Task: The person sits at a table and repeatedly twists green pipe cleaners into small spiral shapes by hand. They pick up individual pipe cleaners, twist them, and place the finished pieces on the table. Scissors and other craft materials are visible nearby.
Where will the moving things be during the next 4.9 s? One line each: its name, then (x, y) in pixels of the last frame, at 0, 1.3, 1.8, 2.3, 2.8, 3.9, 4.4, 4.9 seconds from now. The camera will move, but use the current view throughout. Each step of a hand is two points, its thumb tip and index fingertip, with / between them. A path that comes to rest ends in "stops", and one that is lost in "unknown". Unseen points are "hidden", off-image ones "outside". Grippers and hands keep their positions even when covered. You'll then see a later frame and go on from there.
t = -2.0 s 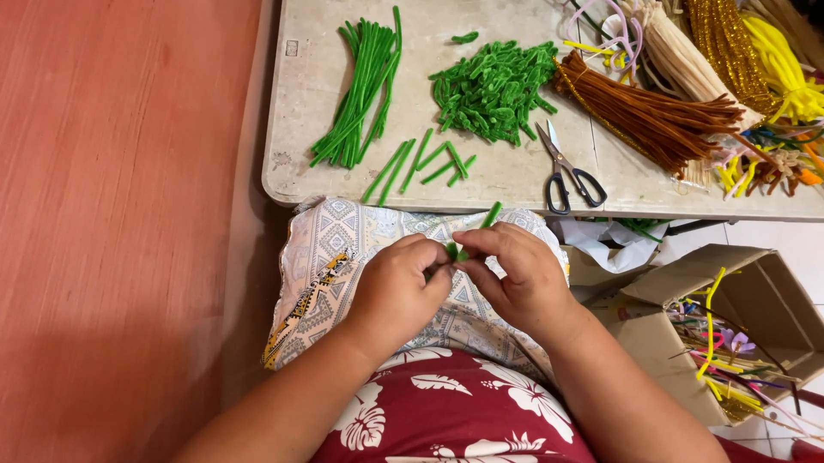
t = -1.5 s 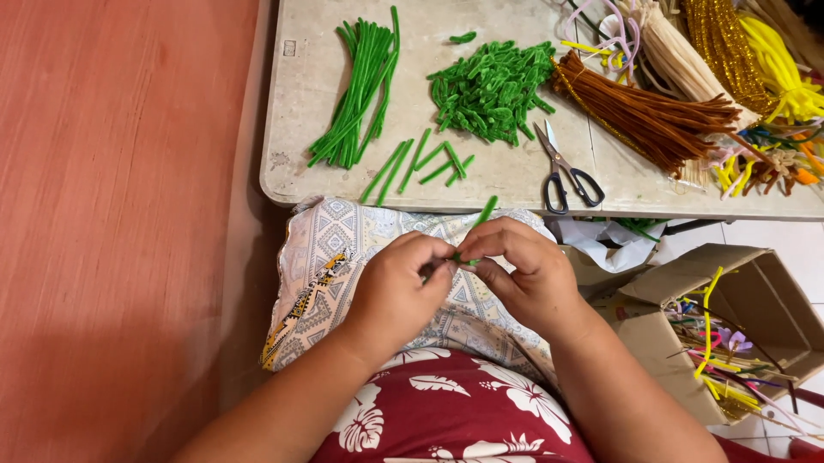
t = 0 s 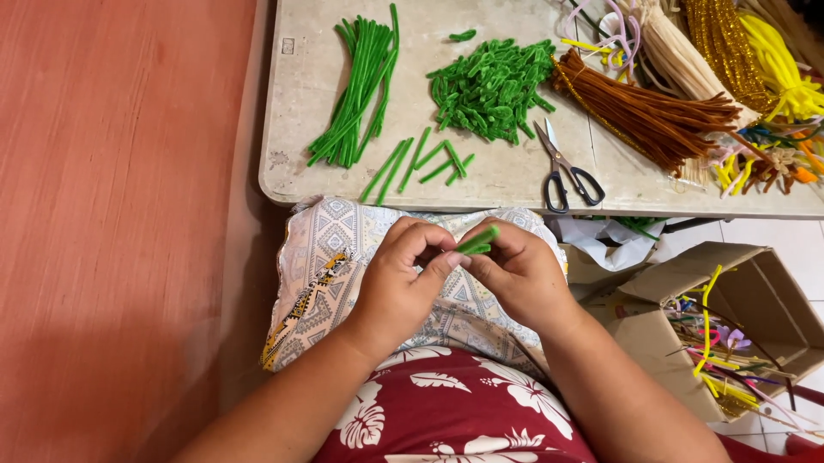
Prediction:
green pipe cleaner piece: (469, 247) (461, 252) (463, 247) (453, 251) (456, 248) (448, 251) (443, 270) (446, 261)
left hand: (453, 249)/(450, 245) (454, 264)/(451, 256) (441, 245)/(447, 251) (447, 244)/(439, 257) (451, 245)/(451, 251) (444, 251)/(445, 251) (435, 278)/(437, 276) (429, 260)/(435, 258)
right hand: (456, 258)/(456, 248) (462, 261)/(461, 255) (470, 252)/(469, 248) (456, 257)/(454, 252) (461, 251)/(460, 246) (471, 238)/(459, 239) (454, 255)/(458, 254) (451, 269)/(455, 263)

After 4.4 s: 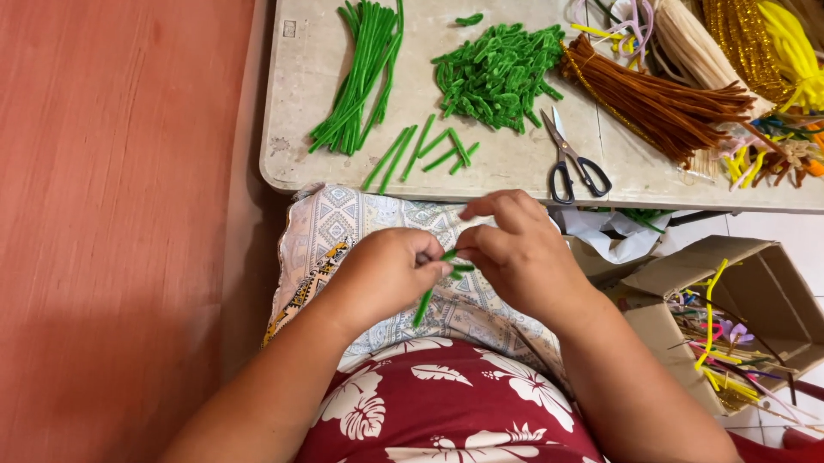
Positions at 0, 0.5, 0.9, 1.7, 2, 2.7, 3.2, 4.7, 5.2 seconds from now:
green pipe cleaner piece: (447, 261) (450, 252) (455, 230) (462, 235) (463, 240) (466, 249) (472, 245) (475, 222) (473, 232)
left hand: (438, 269)/(440, 268) (433, 251)/(439, 249) (440, 230)/(444, 213) (451, 228)/(449, 208) (448, 239)/(453, 232) (454, 263)/(456, 261) (454, 260)/(455, 261) (461, 231)/(461, 231) (460, 238)/(462, 241)
right hand: (458, 247)/(463, 245) (455, 261)/(459, 254) (462, 234)/(466, 218) (463, 237)/(465, 226) (467, 239)/(470, 228) (468, 254)/(466, 248) (474, 250)/(468, 238) (467, 233)/(469, 228) (475, 229)/(468, 227)

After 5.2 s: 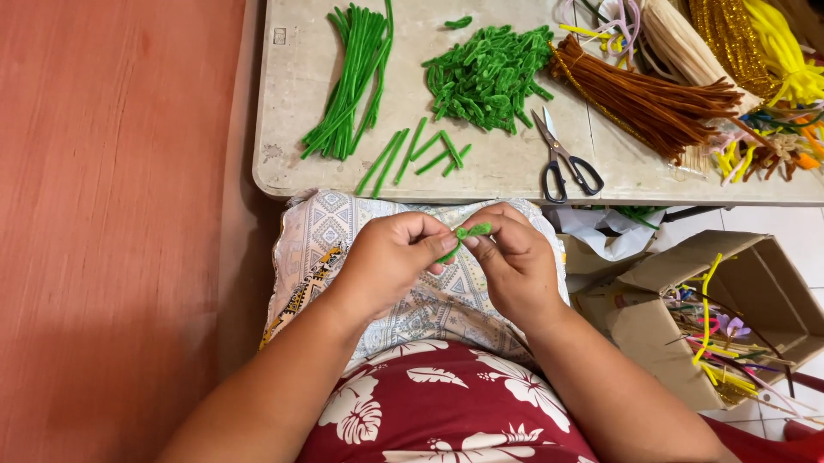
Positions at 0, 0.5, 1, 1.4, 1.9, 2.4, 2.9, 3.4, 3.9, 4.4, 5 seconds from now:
green pipe cleaner piece: (463, 234) (470, 230) (469, 253) (469, 230) (469, 261) (473, 236) (483, 247) (482, 251) (476, 228) (478, 252) (474, 262)
left hand: (452, 240)/(454, 243) (454, 234)/(455, 231) (461, 247)/(468, 251) (456, 233)/(457, 232) (458, 253)/(462, 261) (461, 246)/(467, 244) (466, 250)/(467, 257) (463, 248)/(463, 251) (453, 234)/(458, 228) (463, 249)/(465, 255) (463, 260)/(462, 260)
right hand: (466, 231)/(459, 229) (471, 240)/(472, 221) (482, 244)/(477, 242) (490, 246)/(485, 210) (477, 251)/(469, 254) (484, 243)/(476, 236) (494, 249)/(484, 242) (481, 252)/(479, 244) (508, 220)/(479, 230) (486, 248)/(481, 249) (478, 268)/(477, 268)

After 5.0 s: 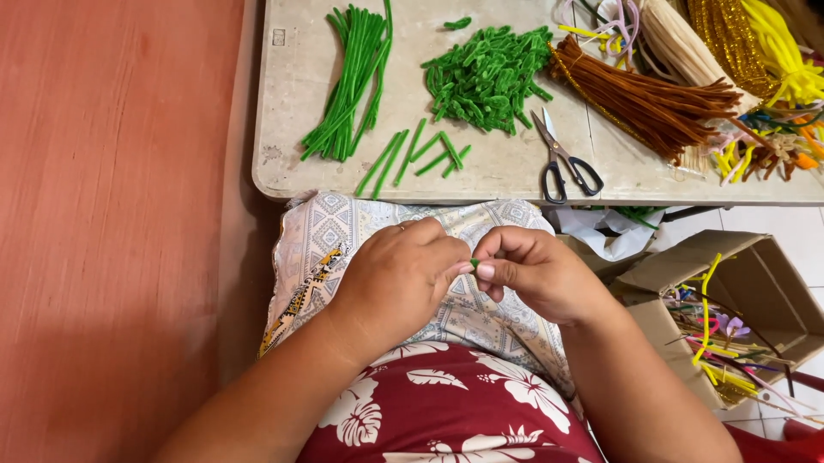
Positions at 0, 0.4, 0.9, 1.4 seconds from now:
green pipe cleaner piece: (474, 264) (468, 237) (451, 231) (451, 226)
left hand: (463, 262)/(462, 262) (445, 229)/(453, 232) (454, 217)/(451, 225) (445, 211)/(444, 209)
right hand: (478, 270)/(477, 270) (476, 250)/(477, 249) (457, 250)/(452, 250) (454, 241)/(451, 242)

